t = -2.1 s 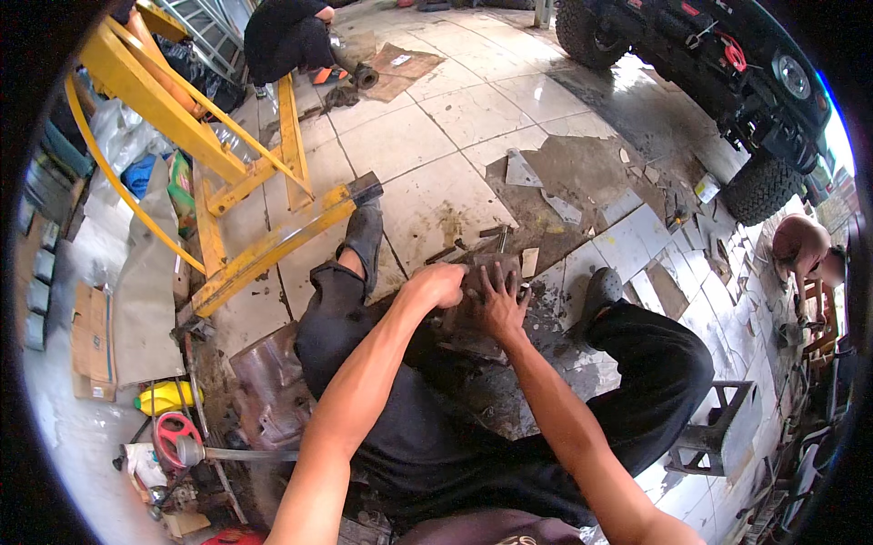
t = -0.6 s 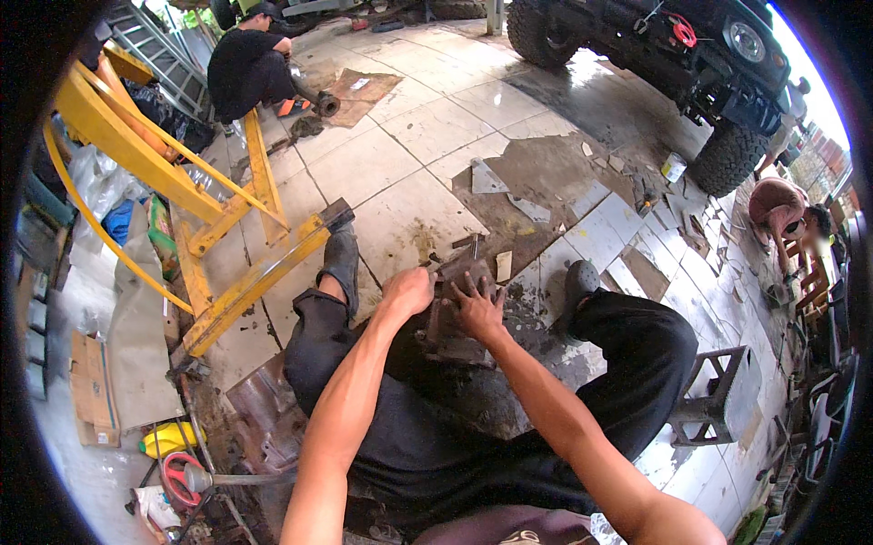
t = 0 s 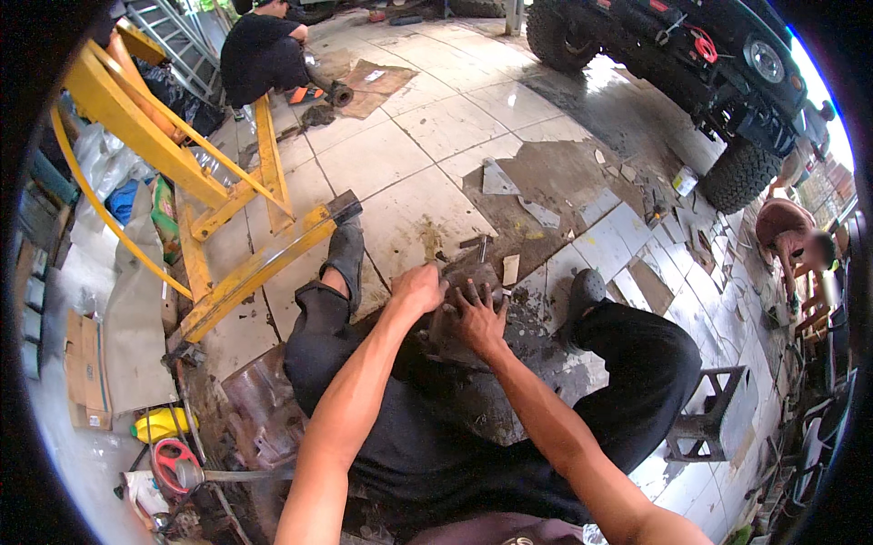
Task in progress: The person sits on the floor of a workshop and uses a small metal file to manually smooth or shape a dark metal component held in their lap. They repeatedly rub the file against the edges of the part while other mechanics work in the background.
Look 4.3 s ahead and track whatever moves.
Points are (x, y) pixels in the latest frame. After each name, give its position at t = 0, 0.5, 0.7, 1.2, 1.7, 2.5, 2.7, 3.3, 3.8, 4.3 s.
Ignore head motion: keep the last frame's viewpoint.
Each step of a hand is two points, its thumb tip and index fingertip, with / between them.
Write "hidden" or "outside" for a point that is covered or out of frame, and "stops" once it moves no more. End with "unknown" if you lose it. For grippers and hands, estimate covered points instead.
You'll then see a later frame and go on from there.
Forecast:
left hand: (446, 283)/(430, 280) (453, 294)/(436, 285) (443, 301)/(425, 293) (446, 304)/(430, 296) (453, 304)/(436, 296) (450, 305)/(433, 293) (450, 305)/(435, 292) (437, 307)/(429, 295) stops

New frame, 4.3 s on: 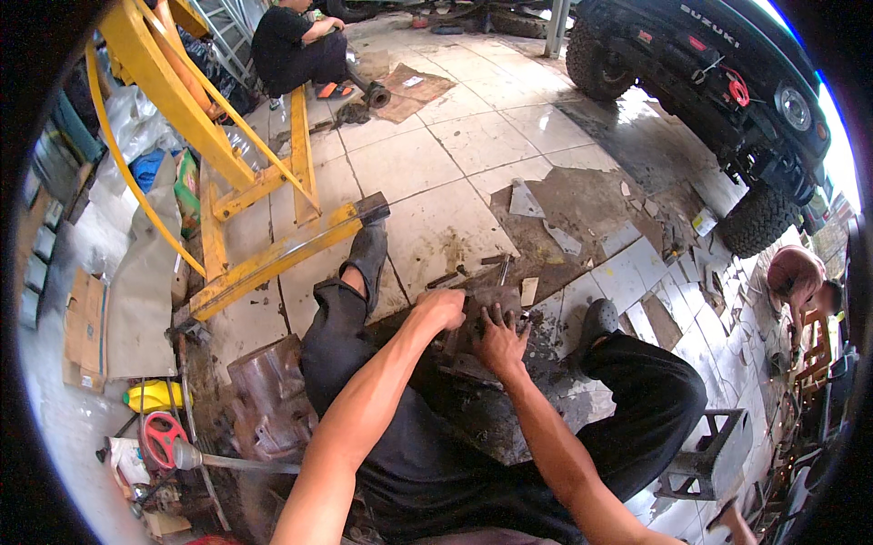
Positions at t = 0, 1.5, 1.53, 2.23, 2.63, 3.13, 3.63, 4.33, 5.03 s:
left hand: (458, 317)/(455, 305) (466, 319)/(460, 305) (465, 319)/(459, 305) (471, 311)/(456, 299) (471, 308)/(453, 301) (478, 307)/(458, 298) (476, 314)/(459, 303) (479, 309)/(463, 299) (454, 317)/(454, 310)
right hand: (473, 335)/(485, 307) (478, 330)/(485, 307) (479, 330)/(486, 306) (456, 351)/(478, 323) (455, 336)/(470, 310) (474, 320)/(491, 293) (487, 312)/(519, 296) (498, 304)/(522, 311) (468, 327)/(501, 305)

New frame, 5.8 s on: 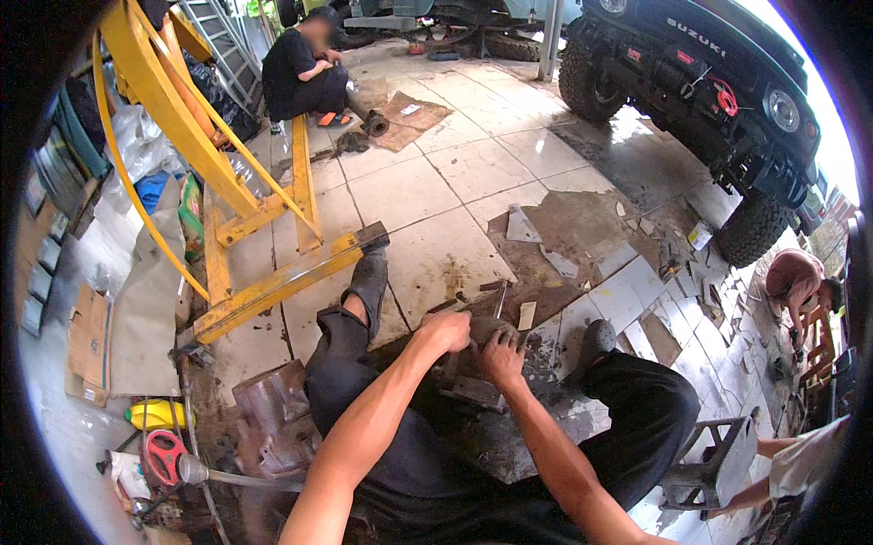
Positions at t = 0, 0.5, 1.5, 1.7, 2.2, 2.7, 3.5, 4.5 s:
left hand: (465, 335)/(460, 328) (473, 334)/(468, 326) (467, 339)/(458, 333) (466, 342)/(458, 335) (466, 339)/(461, 328) (462, 340)/(458, 330) (476, 362)/(465, 345) (473, 361)/(468, 338)
right hand: (475, 342)/(510, 325) (490, 326)/(518, 332) (480, 332)/(514, 324) (463, 361)/(494, 339) (518, 345)/(520, 344) (499, 367)/(508, 369) (495, 361)/(511, 371) (487, 365)/(511, 366)

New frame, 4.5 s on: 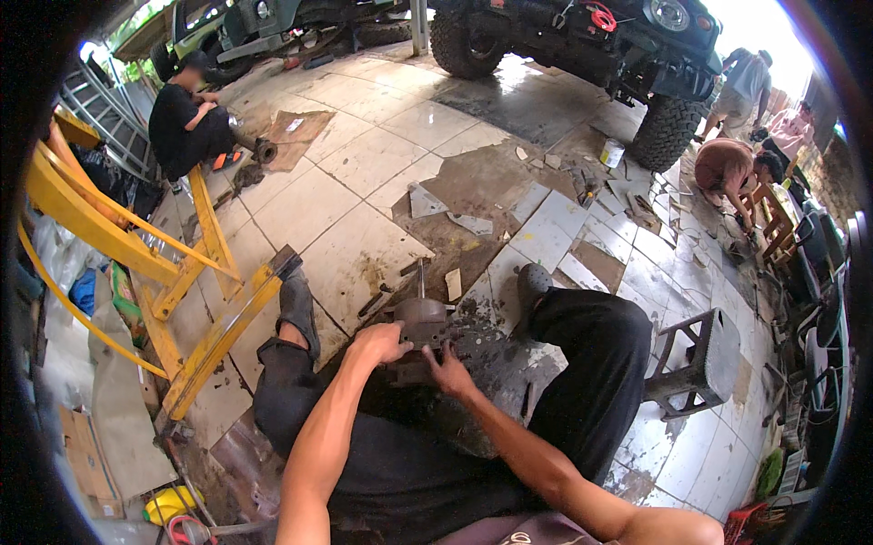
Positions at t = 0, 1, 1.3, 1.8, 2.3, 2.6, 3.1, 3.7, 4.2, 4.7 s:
right hand: (424, 346)/(453, 339) (428, 340)/(453, 331) (427, 341)/(450, 339) (435, 330)/(454, 330) (439, 327)/(450, 326) (429, 340)/(443, 333) (429, 337)/(442, 330) (434, 335)/(447, 324) (429, 339)/(444, 331) (425, 344)/(446, 330)

